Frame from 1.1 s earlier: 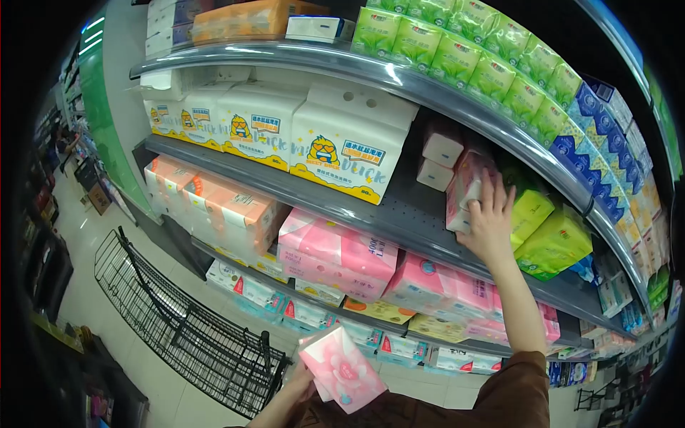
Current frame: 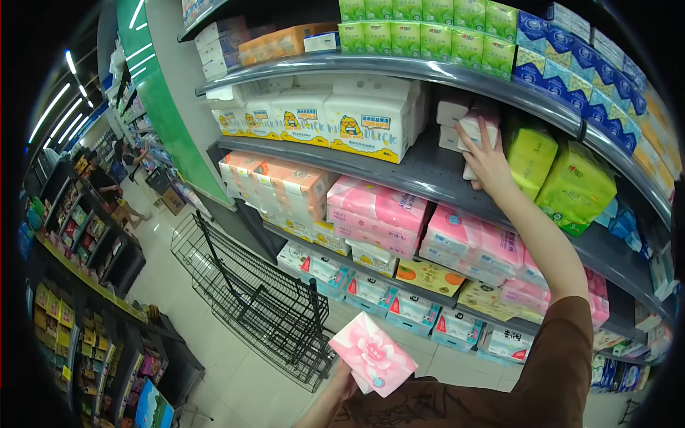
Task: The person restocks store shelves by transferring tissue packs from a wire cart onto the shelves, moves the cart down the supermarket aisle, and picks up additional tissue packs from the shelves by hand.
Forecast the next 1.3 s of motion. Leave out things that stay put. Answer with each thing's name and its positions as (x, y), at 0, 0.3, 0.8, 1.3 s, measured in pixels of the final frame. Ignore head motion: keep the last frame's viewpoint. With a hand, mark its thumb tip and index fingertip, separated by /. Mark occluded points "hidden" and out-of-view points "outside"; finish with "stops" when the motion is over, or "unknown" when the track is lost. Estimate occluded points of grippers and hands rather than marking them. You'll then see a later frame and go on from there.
pink floral tissue packs: (372, 354) (367, 360) (359, 371) (364, 368)
stack of pink and white tissue packs: (479, 142) (480, 142) (476, 144) (450, 169)
left hand: (349, 351)/(366, 346) (343, 360)/(364, 354) (337, 372)/(355, 363) (337, 370)/(356, 357)
right hand: (481, 184)/(475, 157) (485, 184)/(479, 159) (473, 169)/(471, 156) (458, 215)/(453, 200)

